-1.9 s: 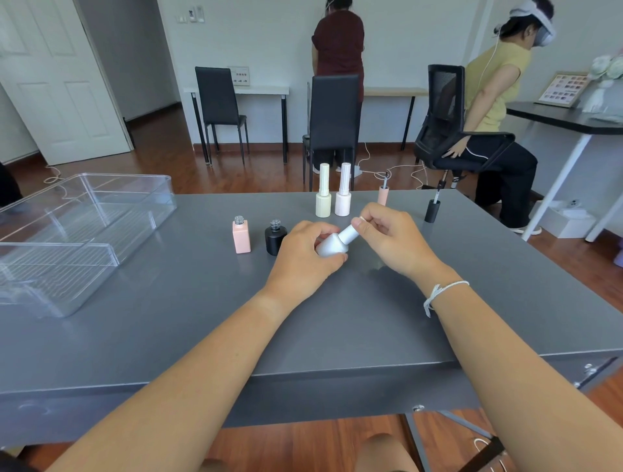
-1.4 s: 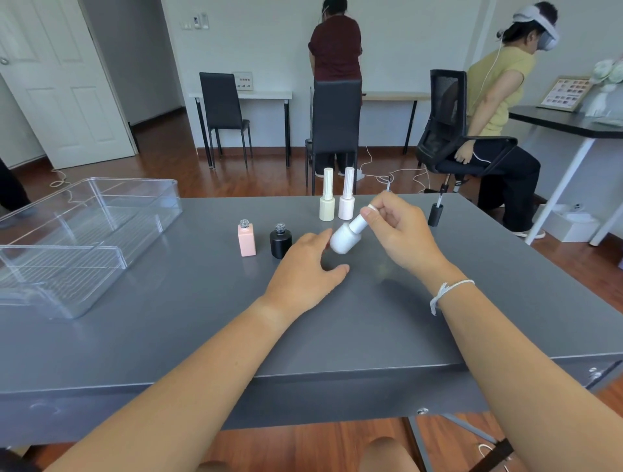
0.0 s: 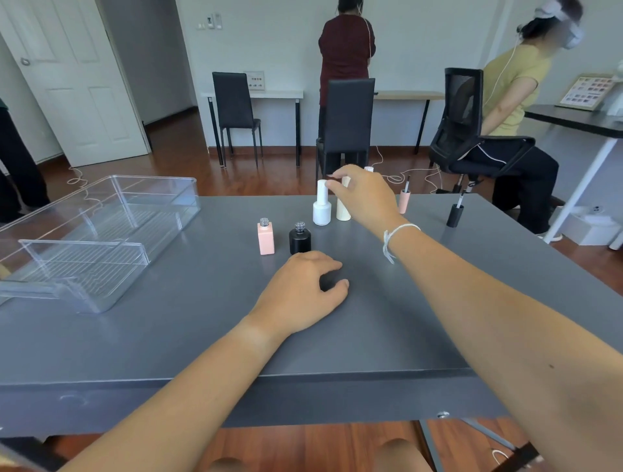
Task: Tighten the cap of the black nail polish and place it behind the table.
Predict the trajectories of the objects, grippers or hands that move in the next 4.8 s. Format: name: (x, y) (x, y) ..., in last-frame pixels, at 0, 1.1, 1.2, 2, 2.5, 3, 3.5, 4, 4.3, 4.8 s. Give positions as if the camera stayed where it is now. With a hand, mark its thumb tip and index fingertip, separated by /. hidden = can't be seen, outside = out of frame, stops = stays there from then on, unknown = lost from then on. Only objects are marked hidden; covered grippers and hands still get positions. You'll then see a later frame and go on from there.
black nail polish bottle: (300, 240) (300, 240) (300, 240) (301, 237) (321, 245) (320, 247) (321, 248) (326, 251) stops
black brush cap: (455, 215) (458, 210) (457, 210) (377, 218) (371, 213) (373, 219) (369, 222) (354, 238) (351, 245) (354, 244)
left hand: (346, 278)/(343, 259) (315, 255)/(292, 217) (315, 256)/(292, 216) (308, 245)/(309, 237) (334, 254)/(329, 236) (332, 255)/(329, 236) (333, 257)/(330, 237) (336, 261)/(338, 242) stops
right hand: (329, 179)/(333, 177) (448, 211)/(453, 221) (450, 213)/(452, 224) (370, 216)/(371, 216) (372, 211)/(373, 209) (371, 213)/(367, 215) (367, 218)/(362, 218) (349, 240)/(350, 236) (350, 227)/(361, 251) (355, 223)/(363, 249)

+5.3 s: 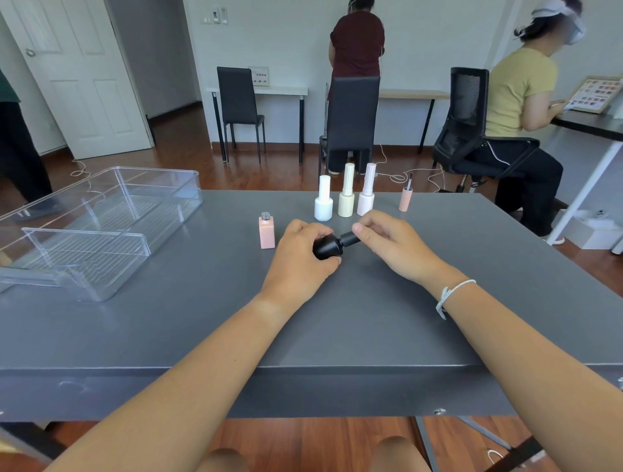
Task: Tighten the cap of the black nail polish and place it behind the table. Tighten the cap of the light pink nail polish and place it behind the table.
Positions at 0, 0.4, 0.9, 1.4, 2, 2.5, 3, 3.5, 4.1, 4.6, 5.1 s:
black nail polish bottle: (327, 246) (326, 247) (327, 247) (327, 246) (327, 247) (328, 247) (335, 244) (332, 241) (294, 210) stops
black brush cap: (350, 238) (352, 237) (350, 237) (350, 237) (350, 239) (350, 238) (356, 231) (341, 220) (292, 191) stops
left hand: (338, 256)/(338, 236) (337, 256)/(338, 236) (338, 256)/(338, 237) (338, 255)/(337, 235) (337, 257)/(339, 236) (339, 256)/(338, 237) (347, 255)/(338, 225) (261, 222)/(246, 204) (279, 237)/(269, 213) (278, 236)/(271, 224) (279, 233)/(268, 225)
right hand: (353, 226)/(359, 241) (356, 222)/(361, 241) (356, 225)/(361, 236) (356, 227)/(361, 236) (356, 228)/(364, 240) (356, 226)/(365, 241) (361, 218)/(365, 232) (342, 206)/(347, 213) (289, 177)/(291, 180) (290, 179)/(293, 182) (370, 180)/(369, 188)

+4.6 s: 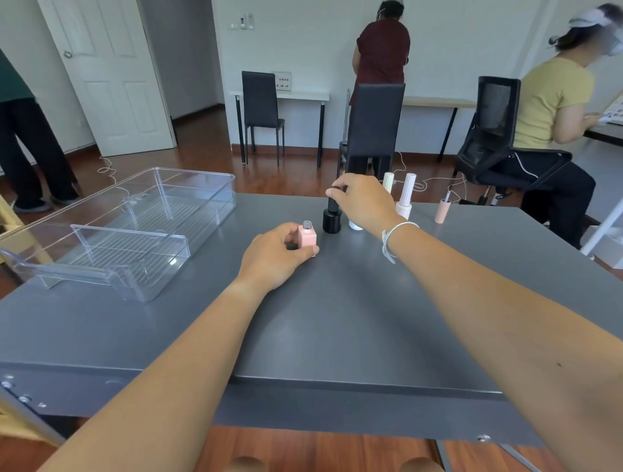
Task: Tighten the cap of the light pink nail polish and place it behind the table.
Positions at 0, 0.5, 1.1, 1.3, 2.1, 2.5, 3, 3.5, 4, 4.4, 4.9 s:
square pink nail polish bottle: (307, 237) (307, 233) (316, 237) (317, 238) (316, 238) (313, 238) (314, 242) (316, 244) (319, 248) stops
pink brush cap: (442, 211) (442, 211) (443, 211) (443, 210) (423, 217) (383, 213) (374, 232) (369, 236) (358, 239) (348, 240) (349, 243)
left hand: (316, 244)/(308, 231) (318, 241)/(307, 233) (325, 246)/(318, 232) (326, 248)/(319, 233) (325, 247)/(318, 232) (321, 247)/(317, 228) (321, 254)/(322, 229) (323, 257)/(324, 231) (325, 260)/(328, 236) stops
right hand: (329, 186)/(330, 190) (413, 191)/(411, 199) (442, 202)/(458, 204) (440, 201)/(452, 204) (425, 208)/(424, 217) (374, 208)/(368, 210) (359, 231)/(350, 225) (359, 238)/(347, 229) (350, 241)/(337, 231) (344, 240)/(347, 241) (343, 238)/(352, 246)

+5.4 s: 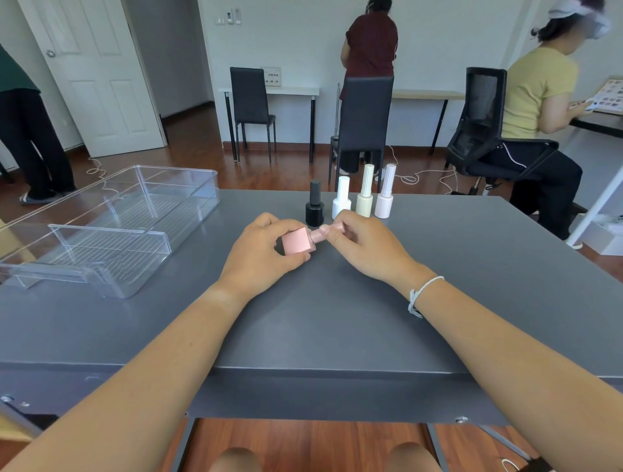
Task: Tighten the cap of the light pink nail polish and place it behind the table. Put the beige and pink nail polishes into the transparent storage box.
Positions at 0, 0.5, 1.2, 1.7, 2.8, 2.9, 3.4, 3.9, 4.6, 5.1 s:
square pink nail polish bottle: (298, 241) (298, 241) (299, 242) (300, 242) (289, 211) stops
pink brush cap: (327, 232) (327, 232) (327, 232) (326, 232) (293, 187) (290, 188) stops
left hand: (307, 254)/(308, 228) (307, 254)/(309, 229) (307, 255)/(308, 229) (308, 254)/(306, 227) (270, 258)/(263, 239) (270, 259)/(263, 239) (269, 258)/(262, 239) (269, 258)/(263, 240) (212, 219)/(210, 198) (147, 251)/(151, 230)
right hand: (322, 228)/(337, 238) (326, 233)/(333, 235) (326, 230)/(334, 234) (327, 226)/(334, 232) (301, 179)/(284, 173) (296, 178)/(281, 173) (294, 180)/(281, 174) (295, 225)/(293, 210) (310, 257)/(317, 236) (309, 258)/(317, 237)

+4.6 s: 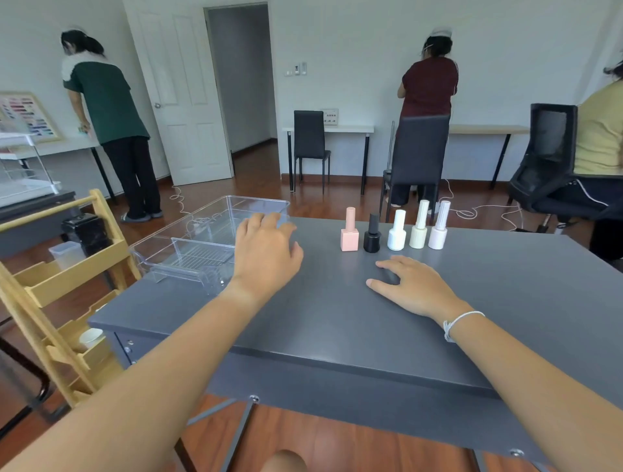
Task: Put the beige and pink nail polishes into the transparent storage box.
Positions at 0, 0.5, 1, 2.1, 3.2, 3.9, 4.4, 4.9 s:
beige nail polish bottle: (419, 231) (419, 231) (419, 231) (419, 231) (419, 231) (428, 220) (379, 130) (244, 152)
pale lilac-pink nail polish bottle: (439, 232) (439, 232) (439, 232) (439, 232) (439, 232) (448, 227) (417, 154) (291, 165)
transparent storage box: (211, 240) (215, 240) (223, 242) (231, 232) stops
left hand: (293, 240)/(291, 224) (241, 262)/(244, 246) (258, 254)/(267, 237) (347, 234)/(352, 214) (434, 200)/(437, 189) (427, 199)/(433, 195) (373, 104)/(377, 96) (247, 121)/(249, 115)
right hand: (369, 279)/(374, 261) (368, 279)/(374, 262) (369, 278)/(375, 261) (372, 277)/(377, 261) (444, 208)/(447, 198) (450, 206)/(451, 199) (425, 128)/(427, 119) (298, 139)/(297, 132)

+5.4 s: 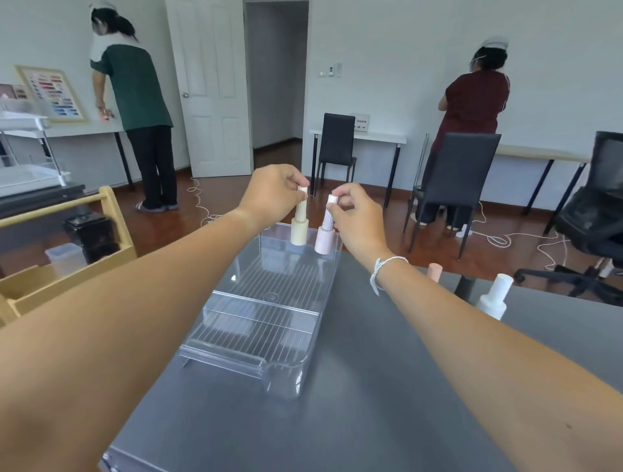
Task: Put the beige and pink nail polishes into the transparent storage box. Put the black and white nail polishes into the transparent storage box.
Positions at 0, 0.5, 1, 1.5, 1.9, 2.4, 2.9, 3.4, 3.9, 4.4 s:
white nail polish bottle: (494, 302) (494, 302) (494, 302) (494, 302) (494, 302) (494, 302) (494, 307) (507, 304) (436, 209) (285, 235)
black nail polish bottle: (456, 310) (456, 310) (456, 310) (456, 310) (456, 310) (456, 310) (454, 311) (465, 295) (372, 195) (253, 233)
black brush cap: (465, 287) (465, 287) (465, 287) (465, 287) (465, 287) (465, 287) (465, 287) (476, 271) (373, 166) (252, 210)
beige nail polish bottle: (300, 224) (312, 242) stops
pale lilac-pink nail polish bottle: (325, 233) (331, 243) (331, 248) stops
left hand: (302, 192)/(306, 187) (314, 214)/(318, 209) (317, 219)/(320, 213) (322, 207)/(327, 198) (404, 216)/(415, 207) (470, 281)/(480, 265) (470, 285)/(477, 273) (485, 267)/(492, 259) (380, 148)/(387, 136) (253, 199)/(257, 190)
right hand: (332, 205)/(331, 197) (335, 218)/(332, 213) (335, 223)/(332, 218) (352, 218)/(348, 203) (443, 227)/(440, 212) (529, 306)/(528, 290) (500, 288)/(501, 273) (518, 277)/(519, 271) (449, 173)/(452, 158) (288, 209)/(281, 206)

